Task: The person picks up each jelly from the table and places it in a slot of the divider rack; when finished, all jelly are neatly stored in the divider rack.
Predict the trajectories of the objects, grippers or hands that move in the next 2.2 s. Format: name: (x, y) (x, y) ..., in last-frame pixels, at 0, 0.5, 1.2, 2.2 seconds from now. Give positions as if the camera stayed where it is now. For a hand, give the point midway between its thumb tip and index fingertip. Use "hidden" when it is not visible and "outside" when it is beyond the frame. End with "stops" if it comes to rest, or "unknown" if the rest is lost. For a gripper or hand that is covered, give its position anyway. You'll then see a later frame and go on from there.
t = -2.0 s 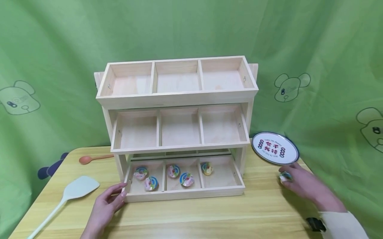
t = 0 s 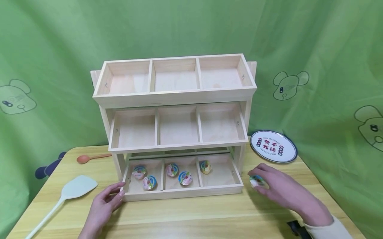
small jelly cup with colorful lid: (257, 181) (243, 179) (228, 175) (220, 175)
right hand: (258, 180) (246, 179) (232, 174) (226, 174)

